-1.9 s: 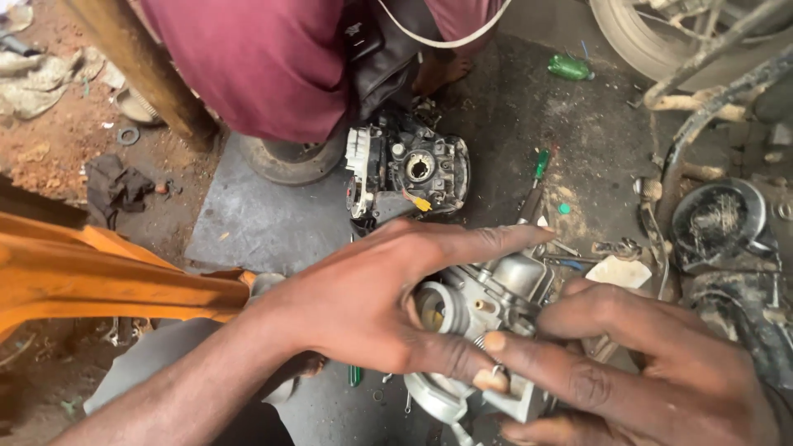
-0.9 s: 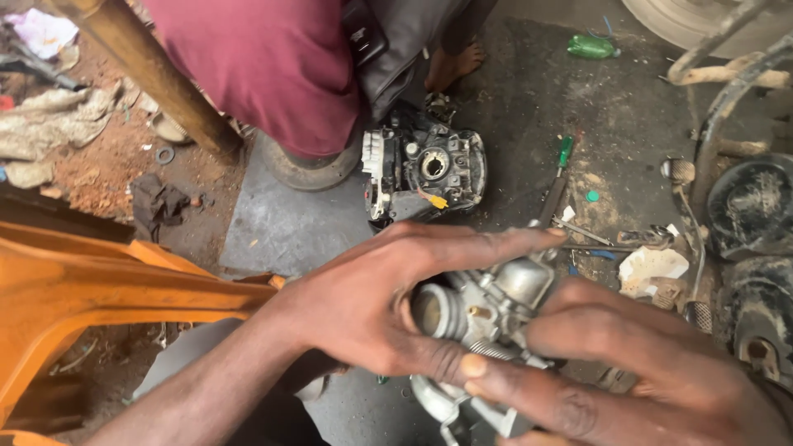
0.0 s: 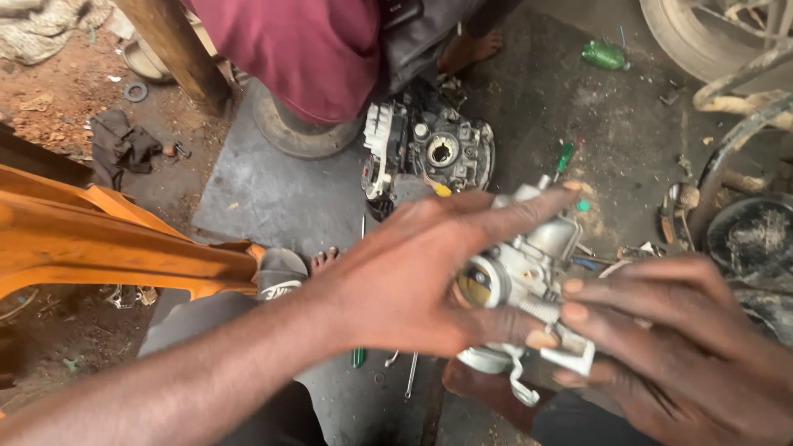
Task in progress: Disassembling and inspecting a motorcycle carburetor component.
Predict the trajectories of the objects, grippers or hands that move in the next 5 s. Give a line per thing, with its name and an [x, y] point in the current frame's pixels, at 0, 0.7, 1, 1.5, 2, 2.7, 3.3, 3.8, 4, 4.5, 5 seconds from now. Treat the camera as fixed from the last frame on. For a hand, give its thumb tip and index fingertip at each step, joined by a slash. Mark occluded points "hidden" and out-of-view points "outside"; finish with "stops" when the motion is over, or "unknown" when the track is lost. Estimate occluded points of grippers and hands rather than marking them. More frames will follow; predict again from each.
silver motorcycle carburetor: [518, 282] [542, 280] [534, 284] [538, 290] [522, 299] [524, 307] [519, 316] [500, 332] [500, 342] [496, 341] [492, 328]
left hand: [535, 351]/[573, 188] [550, 346]/[549, 167] [537, 351]/[566, 191] [556, 367]/[573, 188] [549, 369]/[557, 213] [525, 375]/[532, 224] [500, 381]/[540, 242] [461, 377]/[526, 273] [456, 376]/[483, 336] [465, 376]/[489, 330] [458, 369]/[480, 315]
right hand: [579, 379]/[572, 320] [612, 375]/[634, 304] [589, 392]/[587, 309] [601, 406]/[601, 338] [593, 410]/[555, 359] [569, 398]/[573, 352] [540, 387]/[543, 356] outside/[543, 412] [527, 437]/[522, 407] [517, 424]/[478, 373] [527, 415]/[503, 382]

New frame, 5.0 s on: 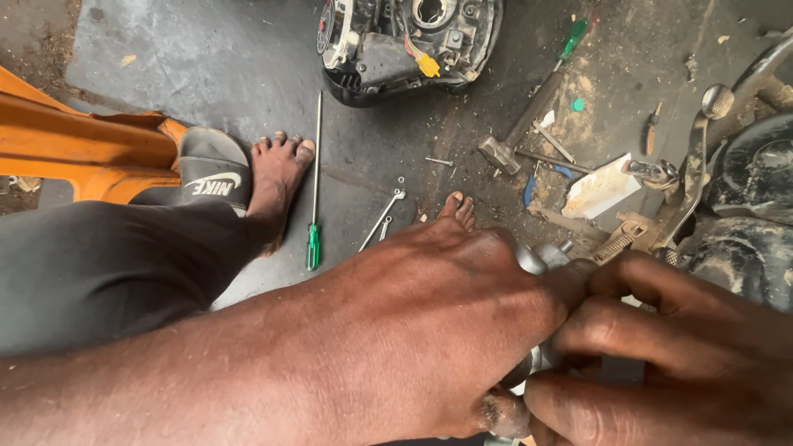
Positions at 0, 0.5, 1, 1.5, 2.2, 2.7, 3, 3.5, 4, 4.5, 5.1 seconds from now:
silver motorcycle carburetor: [533, 341] [527, 344] [528, 332] [527, 334] [523, 337] [535, 343] [612, 380] [683, 386] [671, 372] [670, 347] [624, 319]
left hand: [494, 422]/[527, 332] [523, 411]/[544, 276] [551, 398]/[545, 245] [541, 404]/[547, 254] [544, 411]/[518, 283] outside/[538, 189] outside/[641, 177] outside outside/[779, 129] outside/[724, 99] outside/[625, 128]
right hand: outside/[535, 408] outside/[545, 418] [549, 445]/[541, 402] outside/[564, 423] outside/[562, 417] outside/[602, 359] outside/[705, 245] outside/[698, 182] outside/[687, 188] outside/[703, 168] outside/[647, 150]

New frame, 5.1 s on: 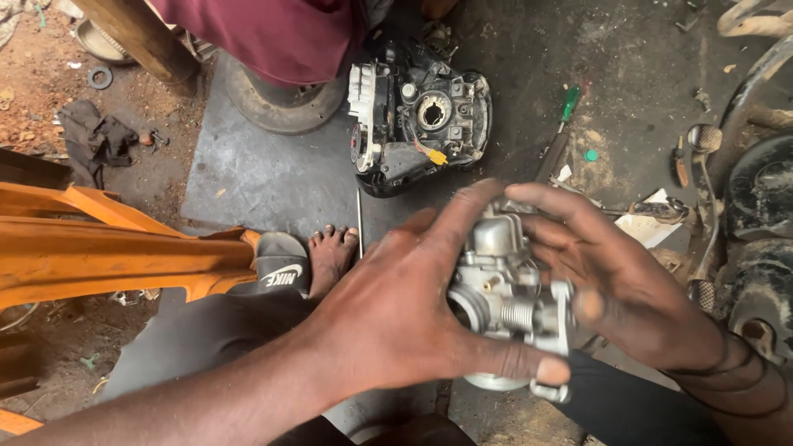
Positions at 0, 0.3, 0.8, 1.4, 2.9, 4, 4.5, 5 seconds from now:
silver motorcycle carburetor: [502, 300] [518, 284] [548, 316] [548, 357] [546, 379] [567, 354] [539, 355] [566, 419]
left hand: [547, 382]/[486, 181] [563, 339]/[488, 202] [565, 436]/[529, 196] [589, 390]/[553, 236] [608, 374]/[539, 226] [617, 367]/[525, 188] [568, 294]/[499, 212] [597, 358]/[555, 236]
right hand: [582, 296]/[526, 188] [613, 240]/[543, 188] outside/[658, 338] [618, 406]/[582, 346] [635, 433]/[637, 341] [650, 412]/[696, 363] [628, 401]/[647, 308] [617, 405]/[696, 285]

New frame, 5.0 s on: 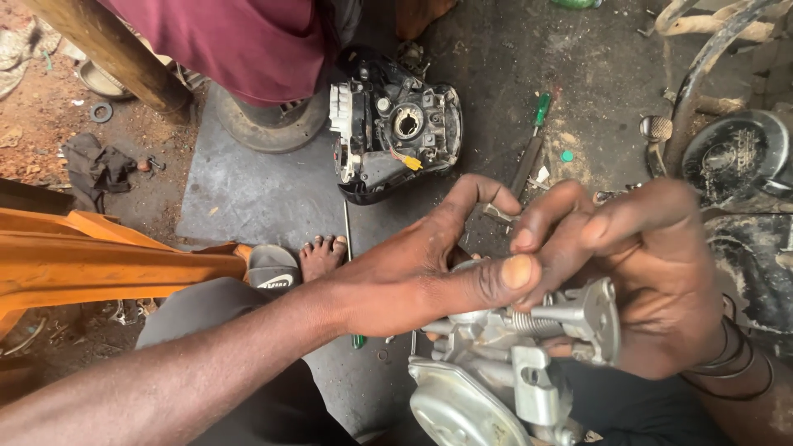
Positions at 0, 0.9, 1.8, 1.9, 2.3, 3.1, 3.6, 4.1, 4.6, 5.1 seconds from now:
silver motorcycle carburetor: [508, 353] [500, 334] [499, 284] [487, 261] [494, 256] [495, 276] [504, 248] [504, 279] [515, 216] [507, 212]
left hand: [508, 277]/[507, 207] [495, 246]/[493, 198] [514, 251]/[466, 169] [510, 238]/[448, 162] [526, 276]/[475, 168] [524, 281]/[494, 145] [529, 250]/[476, 169] [510, 232]/[484, 188] [524, 277]/[454, 106] [522, 292]/[480, 136]
right hand: [555, 341]/[598, 220] [553, 430]/[628, 255] [590, 396]/[631, 197] [584, 325]/[589, 200] [555, 301]/[562, 216] [582, 322]/[514, 161] [589, 258]/[516, 167] [512, 276]/[508, 190] [579, 231]/[550, 146] [551, 250]/[549, 144]

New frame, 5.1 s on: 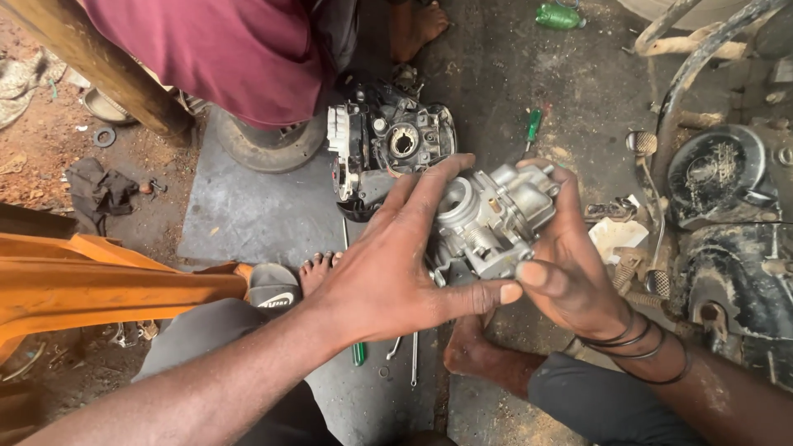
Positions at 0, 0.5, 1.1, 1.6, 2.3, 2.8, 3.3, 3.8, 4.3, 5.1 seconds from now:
silver motorcycle carburetor: [493, 225] [495, 227] [493, 233] [496, 234] [502, 232] [517, 226] [511, 224] [498, 231] [507, 178] [359, 304]
left hand: [509, 303]/[464, 155] [506, 307]/[477, 159] [503, 318]/[482, 163] [498, 319]/[487, 165] [495, 318]/[490, 166] [508, 330]/[463, 142] [482, 331]/[483, 142] [503, 339]/[489, 152] [532, 254]/[432, 115] [278, 413]/[294, 272]
right hand: [535, 262]/[532, 159] [537, 278]/[535, 161] [550, 295]/[541, 164] [540, 292]/[544, 169] [539, 295]/[546, 168] [557, 304]/[580, 166] [588, 336]/[615, 144] [561, 335]/[552, 141] [514, 263]/[579, 117] [538, 222]/[538, 197]

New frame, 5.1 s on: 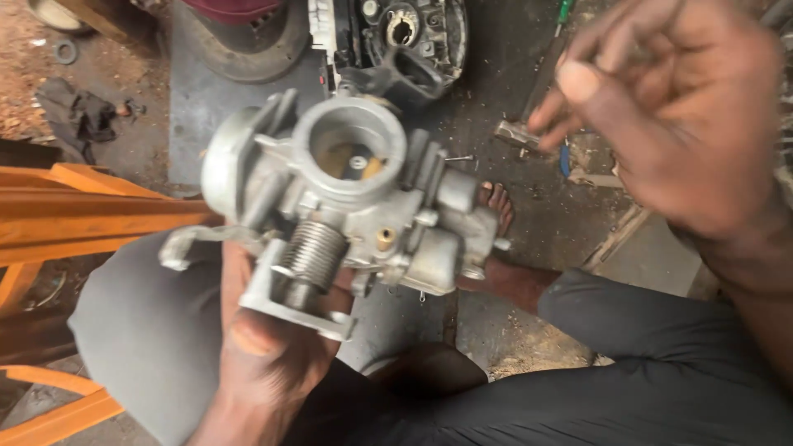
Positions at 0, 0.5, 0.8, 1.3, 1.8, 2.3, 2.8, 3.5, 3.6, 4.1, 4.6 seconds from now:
silver motorcycle carburetor: [347, 211] [269, 247] [253, 254] [260, 275] [269, 276] [244, 266] [343, 212] [371, 127] [371, 131] [334, 226] [335, 214]
blue-handled pliers: [572, 154] [572, 154] [572, 154] [572, 154] [572, 154] [575, 152] [576, 135] outside outside outside [657, 104]
right hand: [575, 93]/[578, 58] [670, 29]/[647, 37] outside/[709, 30] [550, 163]/[538, 116] [549, 101]/[556, 94] [561, 171]/[576, 166] [575, 142]/[589, 143] outside outside outside/[714, 133] outside/[681, 194]

